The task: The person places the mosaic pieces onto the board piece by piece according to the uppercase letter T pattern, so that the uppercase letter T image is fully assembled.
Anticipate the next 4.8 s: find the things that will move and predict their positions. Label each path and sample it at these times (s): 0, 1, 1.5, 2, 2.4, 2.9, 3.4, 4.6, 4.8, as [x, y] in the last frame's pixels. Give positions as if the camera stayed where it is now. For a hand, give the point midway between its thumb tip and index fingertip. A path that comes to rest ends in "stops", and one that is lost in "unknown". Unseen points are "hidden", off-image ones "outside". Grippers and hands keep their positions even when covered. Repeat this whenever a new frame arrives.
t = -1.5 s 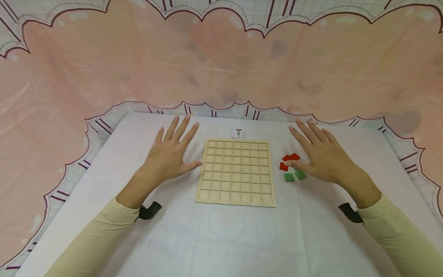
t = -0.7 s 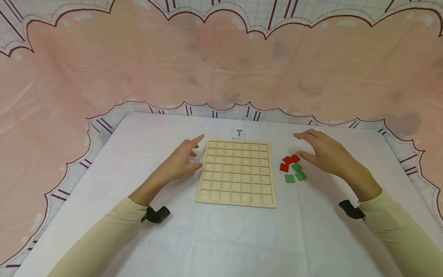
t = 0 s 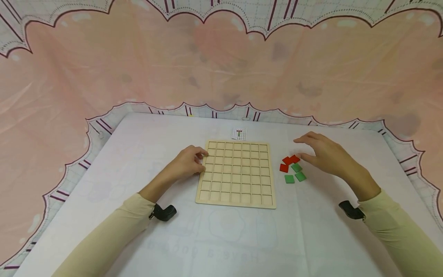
red square mosaic tile: [295, 159] [295, 160] [295, 159] [296, 160] [297, 159] [297, 160] [296, 155] [281, 148] [278, 149]
right hand: [292, 150] [290, 161] [290, 160] [291, 162] [292, 161] [294, 162] [291, 159] [278, 152] [275, 151]

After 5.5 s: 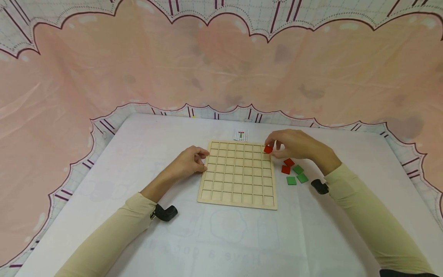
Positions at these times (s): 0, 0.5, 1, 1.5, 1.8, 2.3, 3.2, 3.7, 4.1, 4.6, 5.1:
red square mosaic tile: [268, 149] [261, 150] [251, 150] [242, 151] [238, 152] [234, 153] stops
right hand: [264, 151] [256, 152] [247, 153] [237, 154] [233, 154] [229, 154] [227, 153] [238, 152] [248, 154] [263, 159] [274, 163]

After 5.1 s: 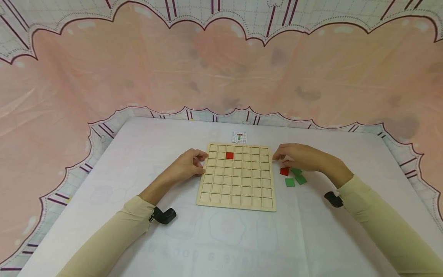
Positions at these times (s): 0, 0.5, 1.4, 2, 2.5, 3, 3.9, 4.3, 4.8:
red square mosaic tile: [287, 164] [287, 164] [289, 163] [289, 162] [289, 162] [289, 162] [284, 158] [279, 155] [271, 153]
right hand: [272, 165] [279, 167] [283, 167] [284, 166] [284, 165] [284, 166] [279, 161] [275, 158] [266, 154]

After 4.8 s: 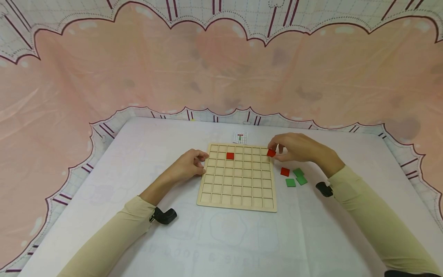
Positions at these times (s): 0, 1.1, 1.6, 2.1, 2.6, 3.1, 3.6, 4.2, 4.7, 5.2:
red square mosaic tile: [271, 153] [257, 152] [250, 153] [245, 154] [241, 156] stops
right hand: [267, 155] [253, 155] [245, 155] [239, 156] [235, 156] [234, 157] [239, 156] [250, 157] [260, 162] [270, 165]

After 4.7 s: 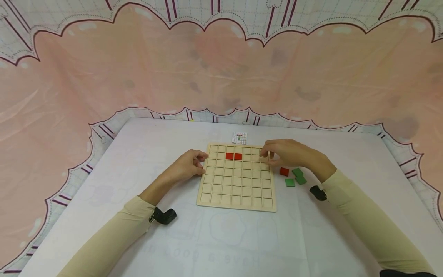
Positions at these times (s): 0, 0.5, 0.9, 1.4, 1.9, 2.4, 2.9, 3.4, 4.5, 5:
red square mosaic tile: [284, 172] [284, 172] [284, 172] [284, 171] [283, 170] [283, 170] [282, 169] [280, 166] [274, 159] [270, 158]
right hand: [259, 162] [270, 164] [276, 169] [279, 173] [278, 173] [279, 173] [278, 173] [277, 169] [270, 162] [265, 160]

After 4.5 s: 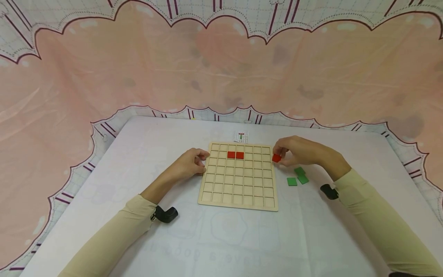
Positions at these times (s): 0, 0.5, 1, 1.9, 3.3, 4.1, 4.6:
red square mosaic tile: [276, 158] [272, 157] [266, 156] [257, 155] [249, 156] stops
right hand: [272, 161] [267, 160] [261, 159] [252, 157] [243, 157] [253, 155] [270, 158]

